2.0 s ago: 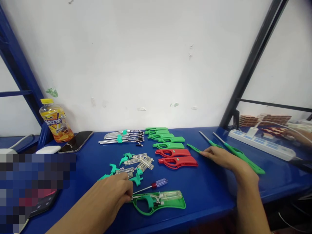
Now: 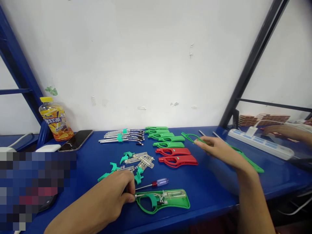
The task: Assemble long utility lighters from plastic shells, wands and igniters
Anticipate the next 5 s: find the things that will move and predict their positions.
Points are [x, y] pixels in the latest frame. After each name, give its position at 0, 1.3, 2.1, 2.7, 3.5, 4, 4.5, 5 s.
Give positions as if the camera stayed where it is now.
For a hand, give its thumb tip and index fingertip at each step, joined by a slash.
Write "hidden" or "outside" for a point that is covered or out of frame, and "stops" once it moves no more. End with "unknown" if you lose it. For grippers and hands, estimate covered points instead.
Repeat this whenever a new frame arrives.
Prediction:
green lighter body with metal wand: [160, 200] [153, 204] [155, 203] [155, 203] [156, 209] [156, 208] [155, 192] [160, 180]
green plastic shell cover: [200, 142] [165, 198] [162, 198] [161, 198] [161, 203] [160, 204] [161, 188] [170, 175]
left hand: [128, 193]/[130, 197] [130, 196]/[143, 181] [130, 197]/[136, 202] [127, 195]/[135, 199] [128, 204]/[134, 210] [118, 220]/[135, 205] [124, 184]/[137, 182] [143, 183]/[143, 186]
right hand: [194, 142]/[201, 150] [168, 214]/[163, 200] [169, 216]/[158, 195] [165, 210]/[156, 194] [165, 211]/[158, 207] [162, 224]/[159, 196] [163, 209]/[169, 199] [172, 188]/[173, 184]

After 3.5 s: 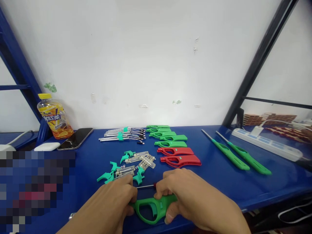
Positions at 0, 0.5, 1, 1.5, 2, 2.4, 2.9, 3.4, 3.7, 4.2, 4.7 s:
green lighter body with metal wand: [157, 211] [157, 210] [156, 194] [162, 182] [160, 183] [156, 172] [143, 164] [114, 179] [115, 179] [113, 185] [115, 180]
green plastic shell cover: [162, 205] [161, 206] [163, 190] [173, 177] [169, 177] [164, 168] [150, 166] [121, 182] [122, 180] [120, 196] [122, 191]
left hand: [128, 206]/[134, 212] [118, 222]/[136, 206] [124, 185]/[138, 183] [144, 185]/[144, 188] [148, 192]/[150, 196] [138, 174]/[150, 168] [109, 140]/[125, 135] [83, 139]/[93, 161] [89, 141]/[97, 161] [85, 138]/[94, 144] [90, 141]/[99, 157]
right hand: [166, 214]/[160, 210] [163, 228]/[161, 198] [166, 214]/[171, 202] [175, 191]/[176, 186] [173, 190]/[169, 183] [162, 179]/[158, 171] [146, 170]/[149, 178] [101, 193]/[115, 206] [106, 181]/[107, 197] [115, 176]/[96, 191] [113, 172]/[104, 189]

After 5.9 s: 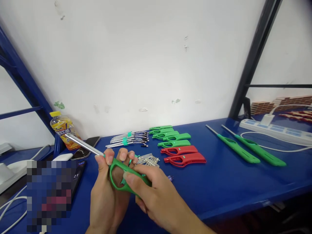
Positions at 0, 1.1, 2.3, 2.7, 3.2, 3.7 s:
green lighter body with metal wand: [127, 176] [130, 168] [155, 159] [143, 178] [138, 173] [137, 163]
green plastic shell cover: [134, 177] [137, 171] [161, 162] [155, 181] [145, 168] [143, 158]
left hand: [102, 154]/[112, 164] [115, 147]/[114, 142] [134, 168]/[141, 159] [123, 172]/[141, 156] [113, 181]/[123, 171] [106, 175]/[125, 158]
right hand: [123, 174]/[123, 190] [141, 162]/[133, 158] [156, 176]/[157, 163] [164, 215]/[150, 200] [158, 145]/[157, 159] [158, 169]/[154, 172]

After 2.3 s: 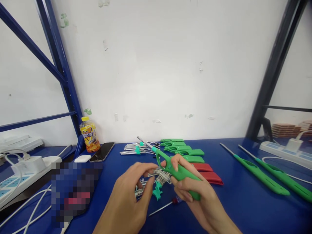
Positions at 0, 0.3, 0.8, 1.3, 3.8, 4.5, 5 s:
green lighter body with metal wand: [175, 170] [166, 185] [157, 181] [157, 171] [168, 214] [171, 212] [171, 212]
green plastic shell cover: [181, 174] [178, 191] [164, 178] [163, 167] [174, 212] stops
left hand: [155, 175]/[160, 168] [144, 178]/[162, 165] [135, 185]/[142, 178] [129, 178]/[144, 165] [150, 209]/[159, 202] [159, 181]/[166, 187] [163, 182]/[168, 189]
right hand: [177, 187]/[177, 174] [190, 223]/[176, 207] [176, 157]/[174, 171] [172, 182]/[167, 185] [168, 178]/[167, 183] [167, 183]/[167, 187] [166, 182]/[168, 187]

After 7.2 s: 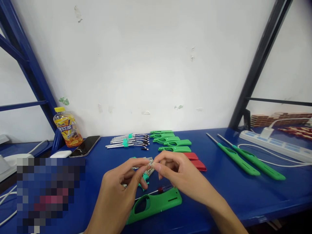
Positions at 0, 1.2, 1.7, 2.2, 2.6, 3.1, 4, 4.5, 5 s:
green lighter body with metal wand: [153, 204] [153, 204] [160, 201] [160, 200] [160, 201] [160, 201] [160, 202] [161, 203] [158, 211]
green plastic shell cover: [158, 202] [158, 202] [165, 198] [165, 199] [165, 199] [165, 199] [165, 200] [166, 201] [163, 209]
tiny metal screw: [151, 164] [151, 166] [172, 174] [176, 188] [177, 191] [177, 190] [176, 192] hidden hidden
left hand: [148, 164]/[150, 165] [158, 166]/[143, 178] [162, 205]/[168, 191] [157, 210]/[162, 199] [157, 212]/[161, 200] [157, 211]/[161, 200] [157, 212]/[160, 203] [157, 214]/[161, 203] [150, 222]/[159, 206]
right hand: [149, 166]/[151, 171] [151, 163]/[153, 170] [172, 167]/[174, 173] [176, 183]/[177, 188] [177, 184]/[179, 190] [179, 192]/[181, 200] [179, 195]/[178, 202] [183, 183]/[171, 179] [177, 186]/[174, 186]

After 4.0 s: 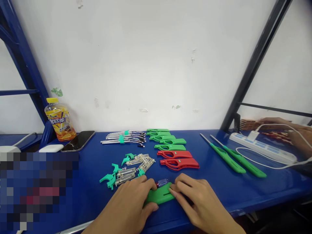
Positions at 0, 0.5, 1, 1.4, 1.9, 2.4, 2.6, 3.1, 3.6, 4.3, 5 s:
green lighter body with metal wand: [155, 196] [155, 198] [153, 205] [154, 200] stops
green plastic shell cover: [160, 194] [160, 196] [158, 203] [158, 199] stops
screwdriver with blue and red handle: [159, 183] [159, 183] [162, 184] [197, 151] [182, 163] [179, 164] [176, 164] [171, 160] [177, 168] [186, 171] [186, 172]
left hand: [152, 206]/[155, 197] [152, 208]/[156, 198] [144, 215]/[154, 200] [146, 211]/[154, 199] [147, 210]/[154, 198] stops
right hand: [174, 189]/[172, 197] [178, 179]/[166, 175] [172, 181]/[169, 181] [193, 141]/[188, 144] [173, 154]/[171, 159] [170, 156]/[168, 160] [164, 159]/[163, 159] [165, 146]/[162, 150] [165, 164]/[173, 168] [168, 166]/[185, 182] [167, 177]/[180, 190]

